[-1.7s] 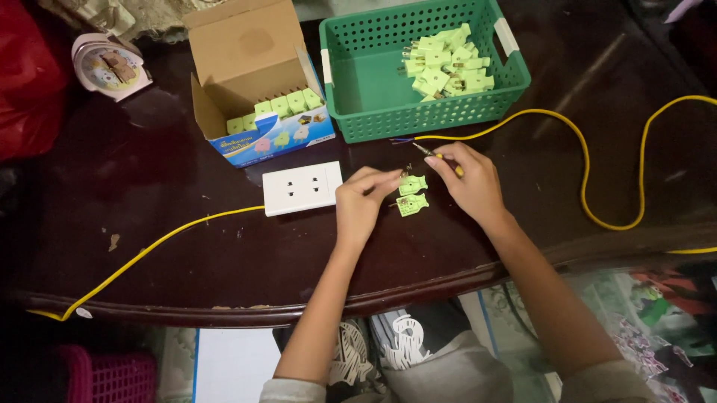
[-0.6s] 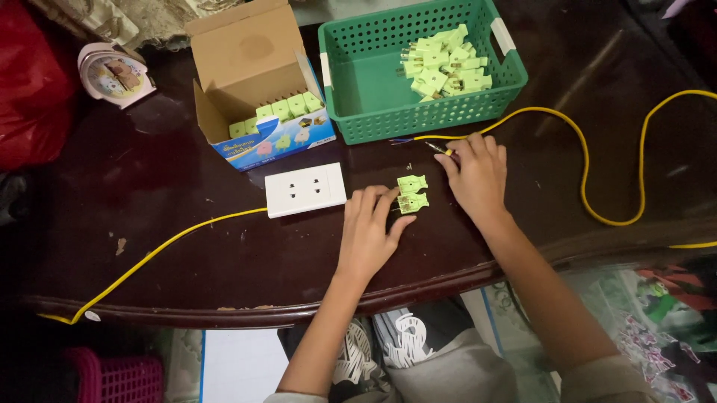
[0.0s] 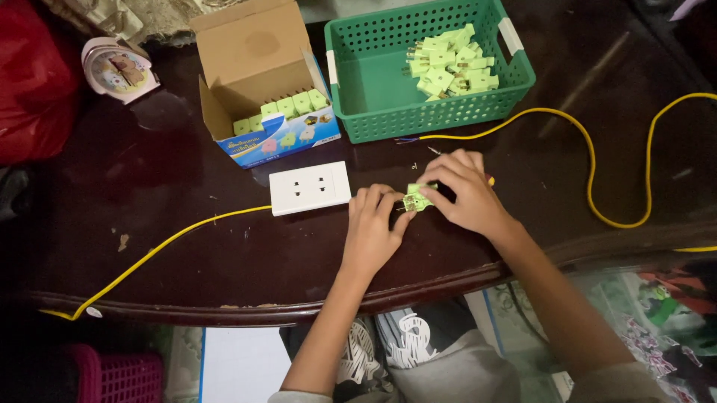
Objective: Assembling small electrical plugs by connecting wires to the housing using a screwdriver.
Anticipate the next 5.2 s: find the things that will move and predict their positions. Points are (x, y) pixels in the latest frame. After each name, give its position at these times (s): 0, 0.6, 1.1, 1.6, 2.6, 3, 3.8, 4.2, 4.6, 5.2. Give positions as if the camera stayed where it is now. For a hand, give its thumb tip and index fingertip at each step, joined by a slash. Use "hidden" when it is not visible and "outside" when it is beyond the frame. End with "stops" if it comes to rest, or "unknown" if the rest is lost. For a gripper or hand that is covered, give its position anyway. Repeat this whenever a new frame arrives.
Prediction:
light green plug body with prongs: (416, 203) (419, 203) (414, 202) (443, 165) (413, 166) (410, 163) (396, 152) (394, 150) (402, 154) (405, 155)
light green plug cover half: (419, 191) (420, 200) (414, 200) (444, 164) (413, 166) (410, 163) (396, 152) (394, 150) (402, 154) (405, 155)
left hand: (412, 214)/(402, 201) (416, 218)/(399, 194) (420, 223)/(400, 188) (414, 174)/(408, 167) (412, 164)/(401, 158) (405, 161)/(397, 146) (399, 156)/(398, 155) (395, 153)/(395, 153) (401, 152)/(405, 154) (400, 153)/(407, 162)
right hand: (421, 191)/(421, 186) (419, 210)/(415, 199) (419, 211)/(420, 206) (442, 176)/(447, 169) (424, 162)/(419, 164) (423, 157)/(420, 163) (430, 155)/(429, 144) (421, 164)/(426, 165) (415, 158)/(419, 158) (406, 169)/(408, 160)

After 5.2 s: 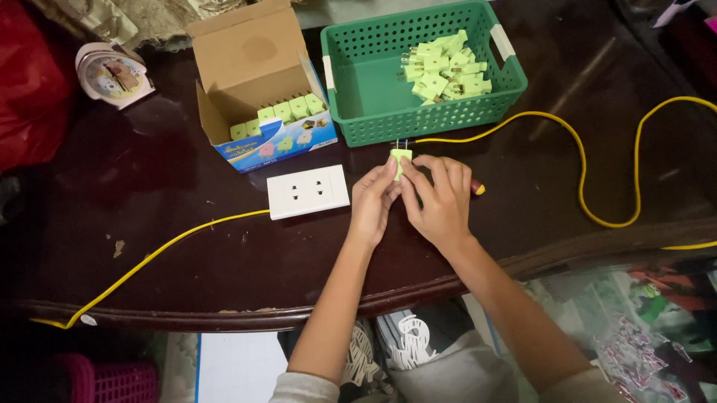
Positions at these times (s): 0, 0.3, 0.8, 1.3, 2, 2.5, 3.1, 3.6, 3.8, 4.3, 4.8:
screwdriver with red and yellow handle: (474, 186) (474, 186) (474, 186) (446, 172) (421, 174) (421, 181) stops
light green plug body with prongs: (401, 162) (399, 162) (385, 159) (381, 158) (385, 154) (388, 156) stops
light green plug cover half: (401, 162) (399, 162) (385, 159) (381, 158) (385, 154) (388, 156) stops
left hand: (395, 160)/(403, 169) (394, 159)/(401, 169) (380, 158)/(385, 163) (375, 161)/(378, 166) (384, 159)/(385, 160) (386, 162)/(385, 160) stops
right hand: (402, 177)/(404, 168) (401, 179)/(399, 167) (440, 166)/(440, 150) (445, 180)/(450, 172) (422, 175)/(418, 169) (409, 184)/(417, 173) (405, 186)/(418, 173) (402, 191)/(420, 169) (404, 185)/(420, 176) (406, 185)/(421, 172) (401, 189)/(417, 168)

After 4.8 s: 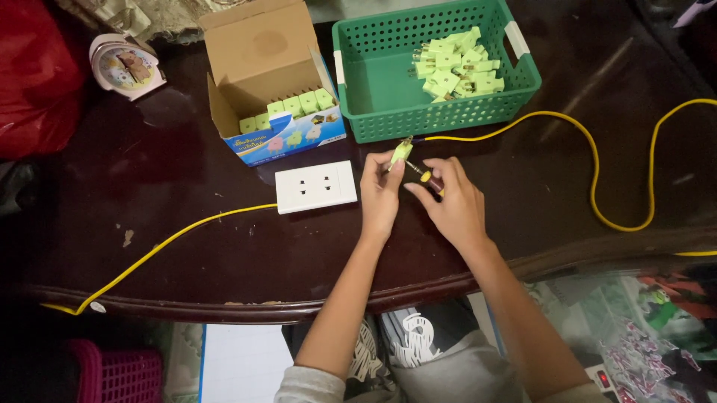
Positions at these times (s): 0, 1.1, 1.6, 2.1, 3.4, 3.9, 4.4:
screwdriver with red and yellow handle: (432, 182) (435, 177) (434, 181) (422, 177) (418, 178) stops
left hand: (400, 158)/(397, 154) (399, 158)/(397, 152) (401, 160)/(398, 157) (402, 160)/(400, 159) (249, 103)/(246, 102) (247, 107)/(242, 108) (313, 61)/(338, 42)
right hand: (411, 186)/(428, 166) (418, 177)/(424, 168) (415, 182)/(429, 174) (425, 176)/(427, 186) (413, 183)/(421, 180) stops

